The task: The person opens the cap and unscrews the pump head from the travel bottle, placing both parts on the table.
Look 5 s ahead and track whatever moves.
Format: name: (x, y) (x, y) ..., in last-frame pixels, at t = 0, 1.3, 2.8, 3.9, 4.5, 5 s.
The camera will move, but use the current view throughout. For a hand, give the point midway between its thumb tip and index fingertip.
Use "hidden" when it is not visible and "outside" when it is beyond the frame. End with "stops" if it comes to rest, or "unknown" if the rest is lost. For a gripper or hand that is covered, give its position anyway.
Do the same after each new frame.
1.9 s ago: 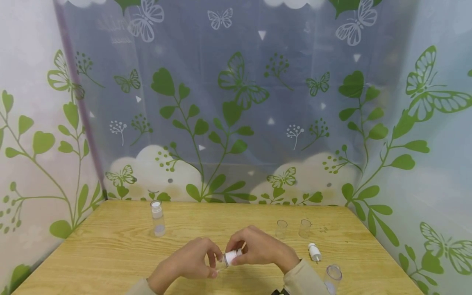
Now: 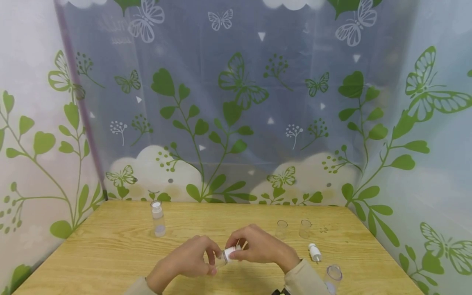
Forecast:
white pump head: (231, 253) (232, 248) (233, 244) (249, 240) (266, 236) (273, 231)
right hand: (228, 249) (229, 245) (231, 242) (244, 240) (262, 238) (266, 231)

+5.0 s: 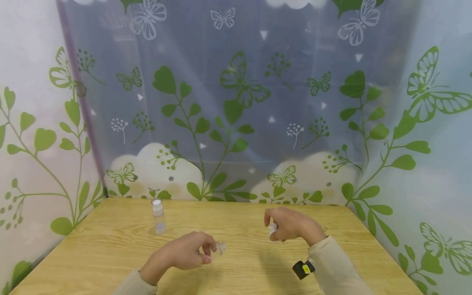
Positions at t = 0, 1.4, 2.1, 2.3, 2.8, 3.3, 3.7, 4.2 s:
white pump head: (274, 229) (289, 246) (288, 250) (287, 251) (287, 255) stops
right hand: (266, 229) (284, 238) (284, 239) (282, 240) (282, 243) stops

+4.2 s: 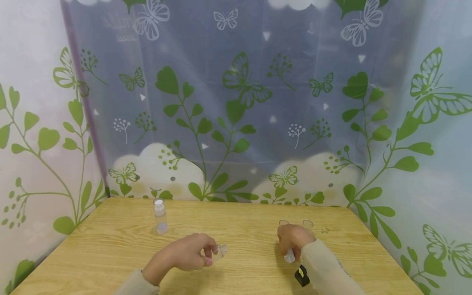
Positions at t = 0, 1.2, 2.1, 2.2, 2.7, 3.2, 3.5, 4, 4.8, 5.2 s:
clear travel bottle body: (218, 252) (219, 255) (224, 256) (224, 256) (238, 259) (269, 262) (285, 265) (295, 271) (298, 274) (298, 275)
left hand: (216, 253) (218, 256) (224, 257) (225, 256) (240, 259) (270, 262) (285, 266) (294, 268) (297, 271) (281, 261)
right hand: (283, 244) (269, 234) (271, 244) (274, 244) (286, 240) (297, 239) (302, 238) (311, 239) (311, 238) (297, 235)

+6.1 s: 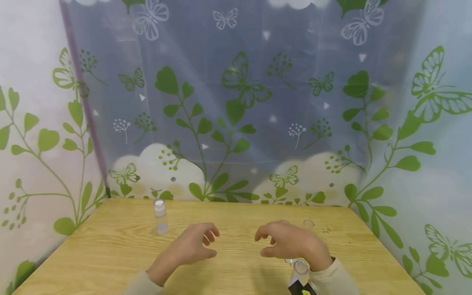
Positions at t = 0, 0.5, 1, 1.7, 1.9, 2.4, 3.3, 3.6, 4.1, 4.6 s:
clear capped travel bottle with white pump: (161, 217) (161, 217) (161, 217) (162, 216) (164, 219) (185, 234) (211, 258) (214, 263) (215, 267) (216, 269)
left hand: (219, 241) (180, 233) (163, 224) (168, 221) (168, 223) (182, 239) (205, 264) (208, 268) (210, 272) (211, 272)
right hand: (257, 244) (252, 249) (247, 253) (247, 253) (247, 253) (246, 252) (232, 241) (227, 245) (223, 253) (224, 257)

